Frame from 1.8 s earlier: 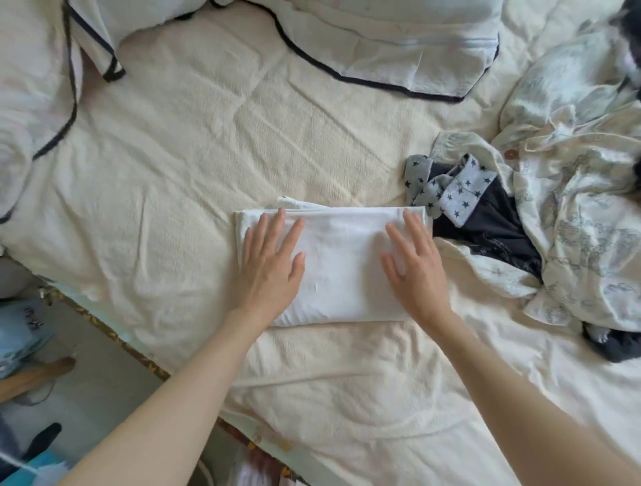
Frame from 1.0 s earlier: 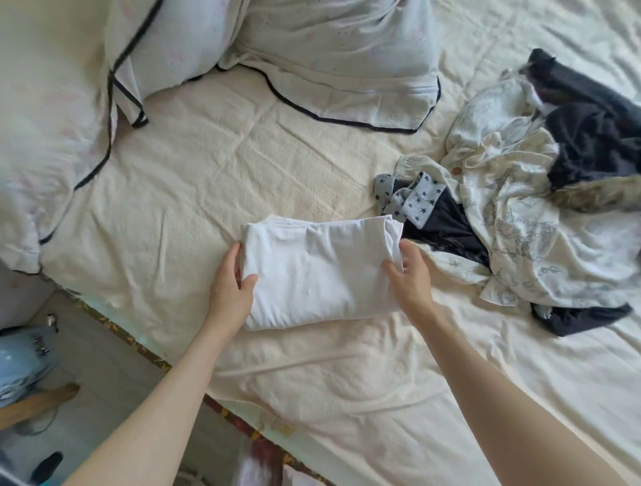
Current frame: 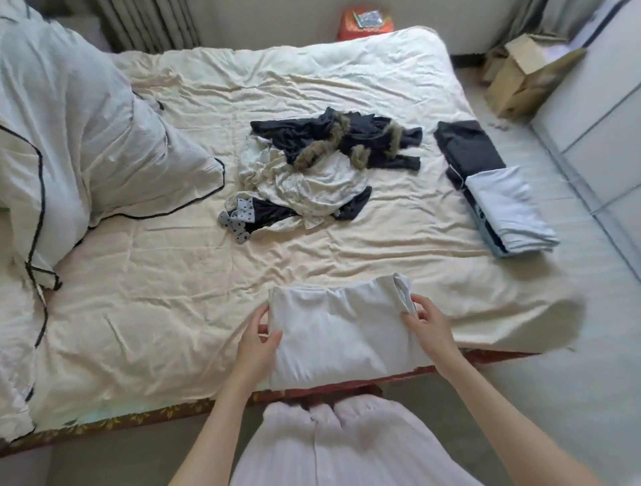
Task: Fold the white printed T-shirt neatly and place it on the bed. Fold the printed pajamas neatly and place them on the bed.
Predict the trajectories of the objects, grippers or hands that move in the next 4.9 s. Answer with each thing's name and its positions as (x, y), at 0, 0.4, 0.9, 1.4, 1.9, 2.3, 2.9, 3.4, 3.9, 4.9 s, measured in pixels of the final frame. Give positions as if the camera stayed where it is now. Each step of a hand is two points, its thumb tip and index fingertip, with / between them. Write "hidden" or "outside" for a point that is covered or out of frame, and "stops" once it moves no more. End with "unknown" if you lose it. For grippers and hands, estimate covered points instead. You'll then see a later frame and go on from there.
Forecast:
folded white T-shirt: (343, 334) (439, 310) (525, 222) (522, 211) (526, 207) (513, 214) stops
cream printed pajama top: (322, 186) (322, 186) (322, 186) (322, 186) (322, 186) (322, 186) (322, 186) (322, 186) (322, 191) (367, 243)
left hand: (279, 326)/(270, 300) (385, 288)/(380, 263) (497, 173)/(501, 166) (506, 164)/(511, 161) (510, 175)/(519, 160) (529, 200)/(534, 188) (497, 202)/(504, 187) (353, 222)/(352, 200) (317, 197)/(318, 196) (397, 287)/(400, 290)
right hand: (403, 312)/(403, 296) (500, 307)/(501, 296) (566, 252)/(570, 251) (539, 244)/(542, 242) (566, 231)/(579, 235) (516, 226)/(527, 220) (512, 225)/(519, 212) (404, 223)/(400, 205) (341, 191)/(333, 185) (422, 268)/(430, 271)

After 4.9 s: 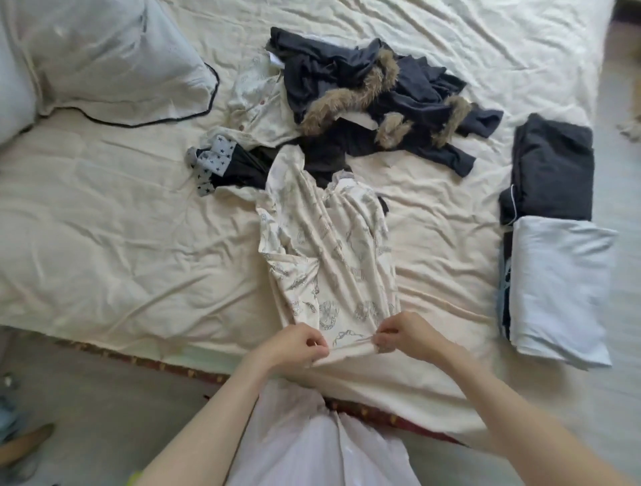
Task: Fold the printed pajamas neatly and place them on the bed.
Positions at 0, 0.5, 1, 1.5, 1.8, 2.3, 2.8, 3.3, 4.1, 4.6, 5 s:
cream printed pajama top: (330, 266) (339, 295) (338, 301) (330, 309) (331, 306) (335, 313) (367, 299) (496, 113) (202, 177) (228, 185) (164, 121)
left hand: (327, 351)/(328, 358) (313, 281)/(320, 261) (335, 267)/(337, 260) (320, 250)/(321, 259) (323, 329)/(325, 323) (329, 370)/(327, 374) (424, 149)/(462, 82) unknown
right hand: (375, 337)/(381, 349) (397, 294)/(398, 293) (368, 237)/(366, 237) (344, 288)/(341, 287) (358, 299)/(369, 315) (393, 314)/(386, 318) (522, 143)/(505, 175) unknown

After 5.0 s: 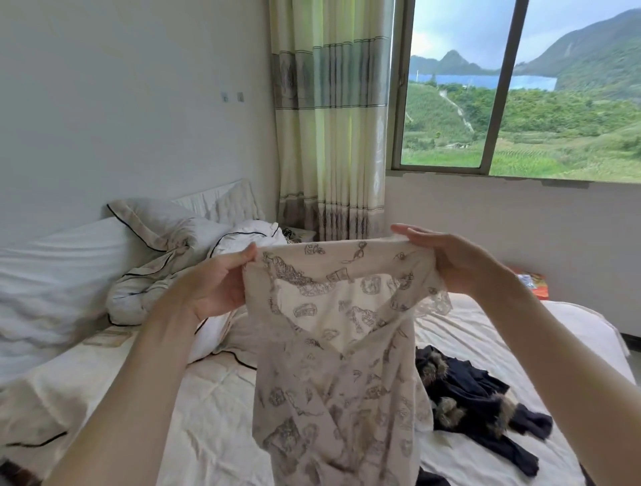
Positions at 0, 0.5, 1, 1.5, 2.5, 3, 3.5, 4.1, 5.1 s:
cream printed pajama top: (340, 376) (343, 411) (348, 388) (352, 389) (332, 387) (319, 386) (260, 410) outside outside
left hand: (259, 244)/(277, 260) (273, 313)/(278, 305) (287, 282)/(285, 301) (309, 299)/(321, 300) (282, 287)/(286, 290) (259, 292)/(272, 282) (174, 300)/(183, 287) (44, 381)/(55, 380) outside
right hand: (402, 239)/(384, 233) (380, 319)/(378, 318) (397, 273)/(403, 289) (411, 272)/(416, 291) (400, 308)/(388, 302) (380, 275)/(372, 284) (319, 288)/(333, 307) (292, 368)/(272, 380) (219, 413)/(223, 402)

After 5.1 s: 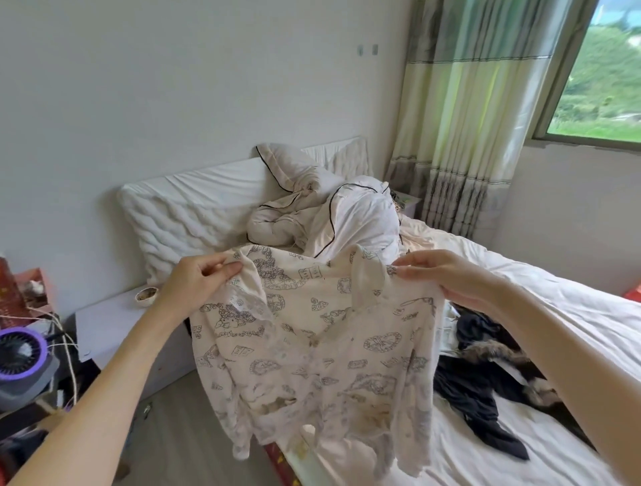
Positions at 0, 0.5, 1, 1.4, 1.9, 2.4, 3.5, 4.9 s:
cream printed pajama top: (319, 361) (306, 405) (329, 331) (323, 333) (314, 333) (317, 339) (319, 341) (302, 349)
left hand: (243, 265)/(247, 263) (236, 330)/(241, 336) (285, 280)/(289, 276) (289, 287)/(290, 289) (287, 294)/(287, 296) (318, 301)/(318, 302) (327, 313)/(324, 313) (248, 322)/(249, 320)
right hand: (396, 275)/(389, 277) (407, 334)/(402, 328) (365, 279)/(365, 280) (347, 294)/(346, 296) (341, 293)/(337, 292) (333, 303)/(333, 306) (332, 307)/(335, 304) (295, 320)/(299, 321)

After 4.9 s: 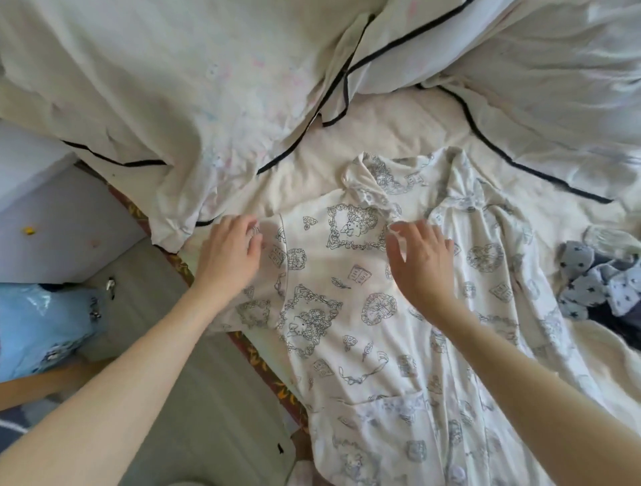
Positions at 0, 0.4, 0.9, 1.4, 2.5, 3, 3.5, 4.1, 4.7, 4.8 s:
cream printed pajama top: (421, 331) (408, 310) (410, 309) (422, 337) (450, 391) (416, 342) (417, 340) (550, 438) (439, 361) (426, 353)
left hand: (255, 231)/(253, 216) (309, 197)/(303, 200) (280, 226)/(268, 213) (328, 395)/(321, 408) outside outside/(481, 452) outside/(480, 440) (565, 439)/(540, 413) (390, 350)/(384, 329) (437, 318)/(432, 298)
right hand: (390, 235)/(395, 228) (347, 159)/(355, 153) (360, 178)/(362, 157) (468, 423)/(474, 394) outside outside outside outside (551, 388)/(531, 392) (543, 364)/(519, 364)

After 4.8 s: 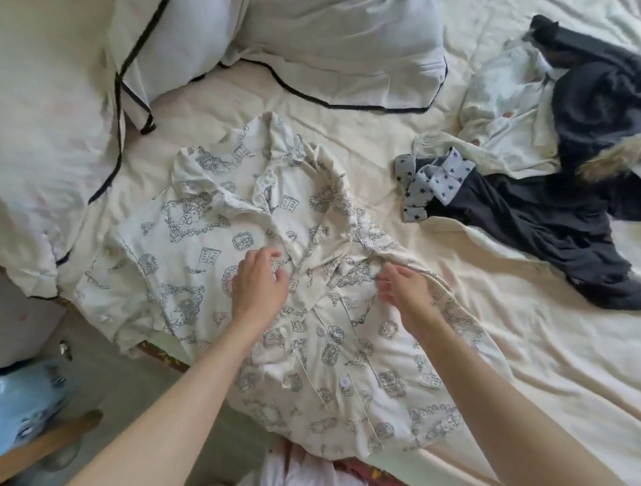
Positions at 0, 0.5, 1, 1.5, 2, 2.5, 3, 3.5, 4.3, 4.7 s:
cream printed pajama top: (306, 296) (304, 293) (308, 277) (311, 272) (321, 269) (305, 271) (295, 278) (290, 276) (292, 277) (291, 281)
left hand: (278, 263)/(276, 249) (339, 202)/(336, 181) (336, 173)/(316, 166) (350, 139)/(340, 137) (329, 281)/(321, 263) (242, 322)/(246, 313) (264, 312)/(258, 295) (206, 376)/(210, 373) (232, 349)/(233, 352) (172, 347)/(179, 346)
right hand: (385, 268)/(376, 276) (387, 237)/(386, 237) (376, 233)/(370, 246) (401, 200)/(386, 209) (348, 279)/(344, 277) (291, 303)/(276, 299) (295, 324)/(288, 325) (278, 319)/(277, 323) (259, 362)/(268, 369) (287, 354)/(293, 356)

